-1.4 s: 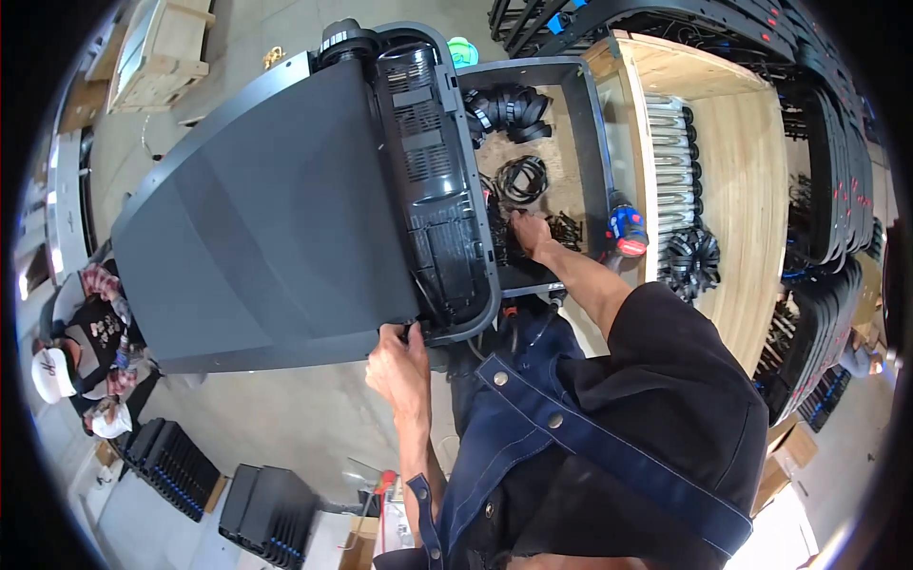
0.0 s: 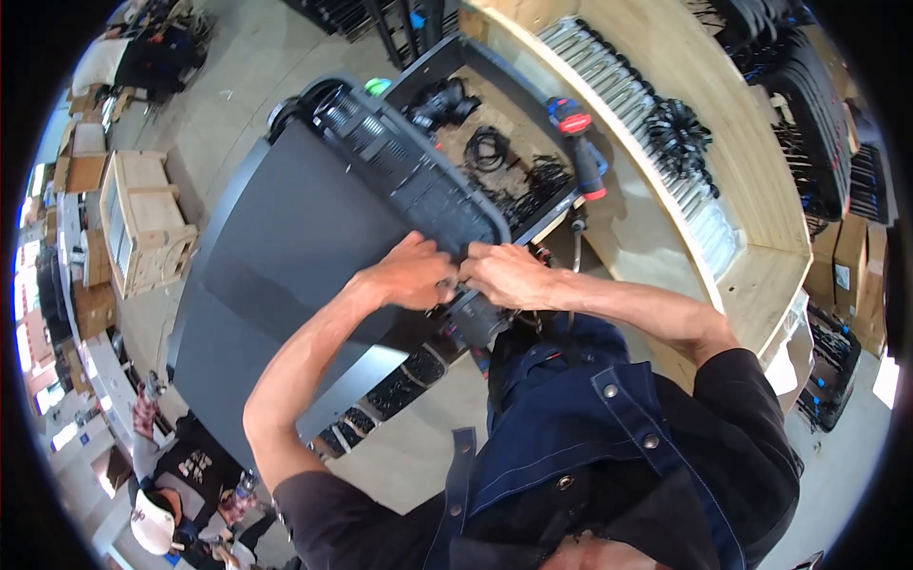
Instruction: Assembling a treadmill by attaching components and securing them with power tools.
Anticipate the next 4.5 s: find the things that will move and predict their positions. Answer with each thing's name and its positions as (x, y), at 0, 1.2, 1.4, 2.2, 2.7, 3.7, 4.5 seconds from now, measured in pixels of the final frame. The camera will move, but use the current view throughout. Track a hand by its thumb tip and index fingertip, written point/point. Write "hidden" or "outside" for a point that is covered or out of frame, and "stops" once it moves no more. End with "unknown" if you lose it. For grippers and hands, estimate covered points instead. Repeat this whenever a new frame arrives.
blue and red cordless drill with long bit: (576, 140) (594, 235) (592, 221) (574, 207) (571, 192) (544, 166) (544, 166)
long black bolt: (458, 278) (454, 289) (454, 290) (447, 299) hidden hidden hidden
left hand: (443, 299)/(441, 288) (437, 308)/(438, 298) (437, 308)/(438, 298) (434, 312)/(445, 287) (362, 307)/(335, 297) (370, 317)/(345, 308) (297, 401)/(280, 391)
right hand: (481, 277)/(476, 271) (595, 266)/(584, 247) (595, 255)/(584, 241) (581, 240)/(568, 231) (579, 231)/(559, 217) (589, 188)/(599, 162) (432, 246)/(430, 244)

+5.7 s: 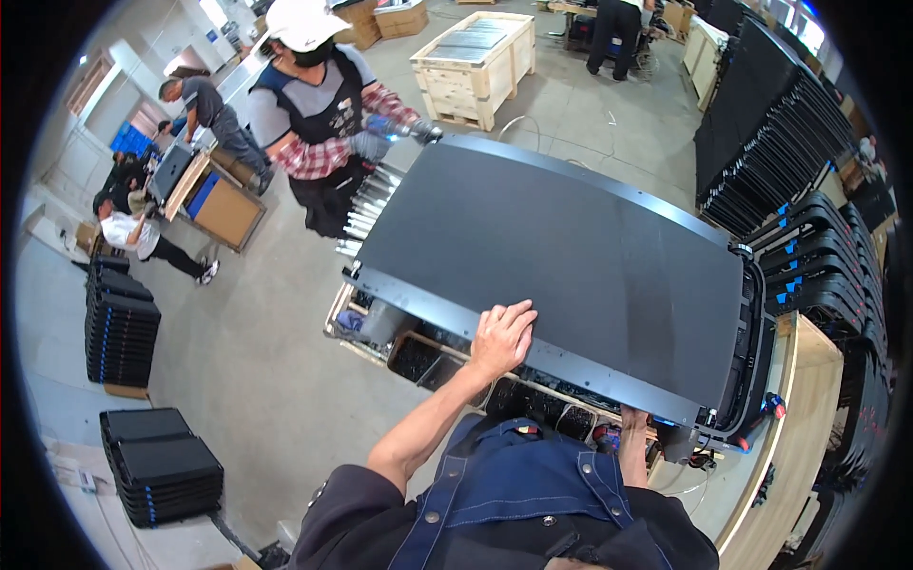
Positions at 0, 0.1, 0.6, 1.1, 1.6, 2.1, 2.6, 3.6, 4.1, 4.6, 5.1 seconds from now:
black treadmill deck: (564, 271) (564, 271) (564, 271) (564, 271) (564, 271) (564, 271) (564, 271) (564, 271) (590, 298) (632, 210) (596, 305)
left hand: (532, 327)/(536, 312) (534, 328)/(538, 313) (533, 328)/(537, 315) (532, 328)/(537, 315) (532, 326)/(535, 313) (528, 327)/(532, 315) (532, 324)/(538, 308) (489, 339)/(525, 326) (460, 336)/(504, 312) (613, 54)/(585, 25) (587, 164)/(565, 165)
right hand: (631, 395)/(625, 397) (630, 386)/(623, 388) (613, 385)/(606, 383) (589, 391)/(592, 382) (608, 374)/(601, 371) (607, 375)/(597, 366) (609, 374)/(604, 366) (615, 374)/(607, 364) (682, 404)/(677, 392) (657, 301)/(654, 287) (626, 408)/(625, 398)

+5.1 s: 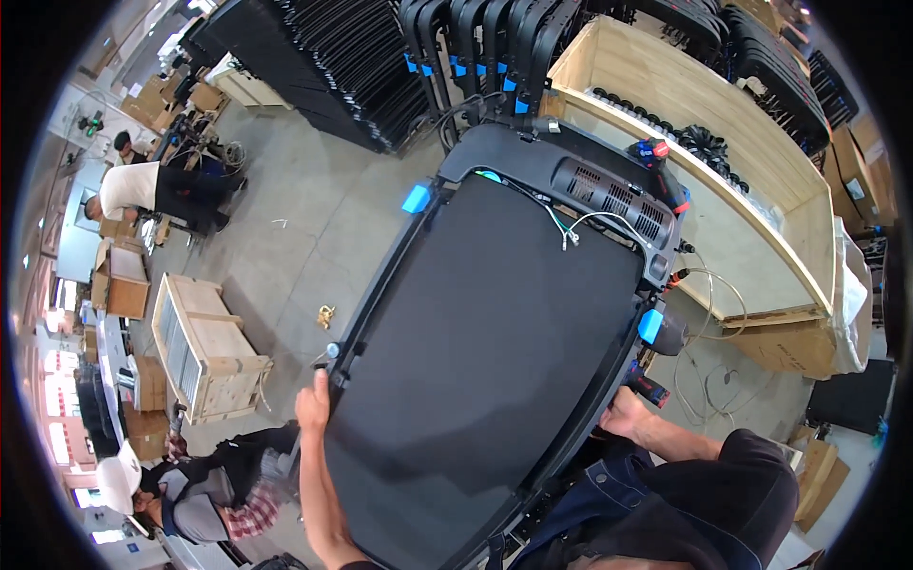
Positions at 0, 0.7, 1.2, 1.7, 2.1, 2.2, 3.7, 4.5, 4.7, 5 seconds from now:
blue and red cordless drill with short bit: (642, 383) (632, 372) (626, 366) (677, 379) (685, 374) (685, 374) (697, 299) (698, 298) (690, 299) (658, 299)
black L-shaped bracket: hidden (522, 297) (522, 297) (522, 297) (522, 297) (522, 297) (541, 297) (620, 346) (615, 343) (615, 337)
small black screw: hidden hidden hidden hidden (629, 420) (631, 419) (632, 310) (640, 323) (632, 335) hidden
left hand: (319, 374)/(319, 388) (443, 503)/(417, 496) (608, 439)/(603, 435) (603, 422)/(602, 420) (611, 425)/(611, 420) (616, 426)/(615, 420) (533, 306)/(526, 303) (608, 352)/(607, 352) (606, 345)/(604, 343) (604, 339)/(599, 339)
right hand: (601, 379)/(590, 382) (623, 458)/(608, 416) (636, 388)/(639, 348) (698, 384)/(670, 363) (700, 392)/(686, 381) (702, 393)/(687, 381) (704, 333)/(693, 317) (711, 331)/(696, 315) (709, 325)/(694, 308) (694, 302)/(684, 293)

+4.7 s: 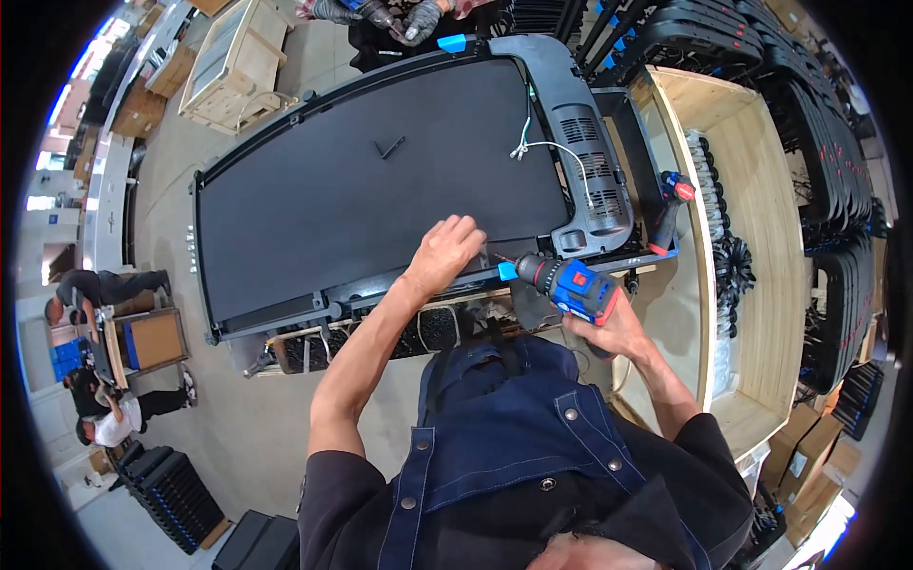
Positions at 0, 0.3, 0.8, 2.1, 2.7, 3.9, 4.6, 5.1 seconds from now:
blue and red cordless drill with short bit: (575, 288) (540, 256) (526, 247) (549, 283) (535, 339) (519, 341) (535, 275) (535, 272)
left hand: (475, 248)/(474, 243) (480, 244)/(475, 238) (481, 245)/(479, 238) (447, 337)/(448, 332) (439, 333)/(440, 323) (441, 315)/(450, 306) (496, 282)/(512, 288) (497, 280)/(517, 283)
right hand: (568, 321)/(569, 296) (571, 284)/(570, 270) (562, 274)/(557, 257) (559, 306)/(555, 275) (538, 364)/(543, 342) (524, 369)/(524, 345) (551, 313)/(553, 283) (556, 294)/(555, 271)

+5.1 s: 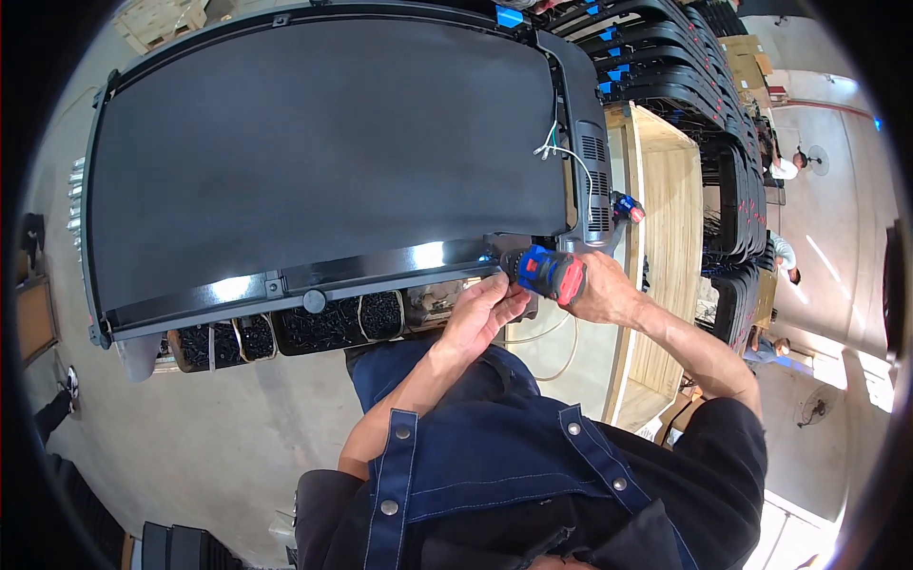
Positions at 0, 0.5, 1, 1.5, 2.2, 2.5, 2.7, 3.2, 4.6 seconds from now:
black treadmill deck: (342, 154) (342, 154) (342, 154) (342, 154) (342, 154) (342, 154) (337, 138) (301, 220) (49, 321)
blue and red cordless drill with short bit: (548, 274) (545, 257) (472, 334) (449, 299) (456, 301) stops
left hand: (499, 275)/(514, 279) (465, 312)/(470, 305) (321, 319)/(298, 286) (334, 316)/(317, 281) (328, 313)/(312, 290) (316, 309)/(297, 286) (297, 309)/(283, 287) outside/(155, 561) unknown
right hand: (565, 296)/(561, 274) (558, 288)/(559, 264) (467, 358)/(475, 340) (427, 324)/(438, 301) (385, 256)/(364, 259) (396, 233)/(377, 233) (402, 227)/(380, 226) (299, 266)/(287, 279) (103, 424)/(114, 432)

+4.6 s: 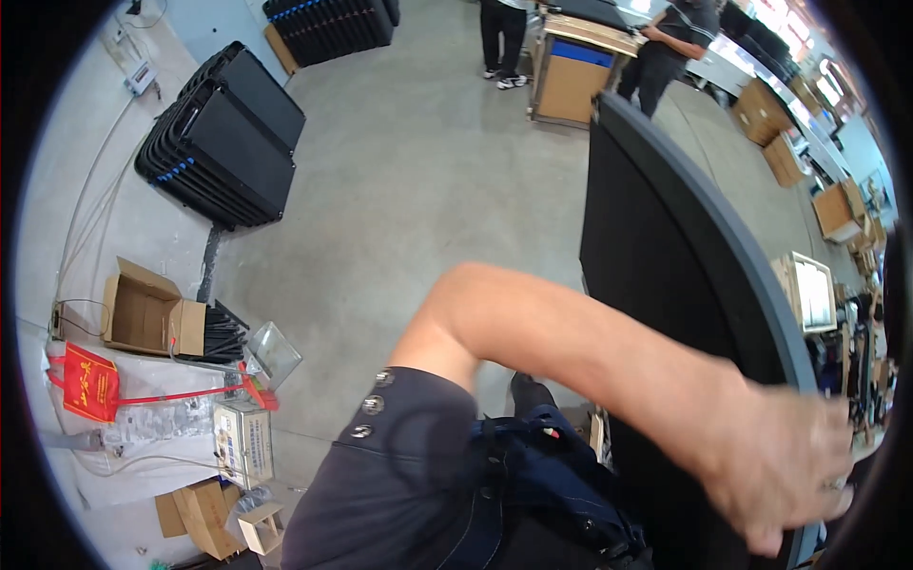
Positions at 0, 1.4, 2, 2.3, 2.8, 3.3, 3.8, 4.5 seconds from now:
black treadmill deck: (685, 299) (592, 122) (588, 33) (640, 130) stops
left hand: (774, 537)/(829, 485) (530, 59)/(536, 65) (523, 36)/(526, 42) (531, 67)/(529, 75) (575, 227)/(566, 233) (536, 307)/(534, 307) (587, 425)/(578, 423) (612, 525)/(600, 519)
right hand: (607, 377)/(587, 383) (651, 95)/(643, 98) (630, 120)/(626, 126) (579, 238)/(570, 237) (497, 270)/(492, 275) (454, 377)/(449, 374) (588, 527)/(581, 528) (611, 563)/(608, 559)

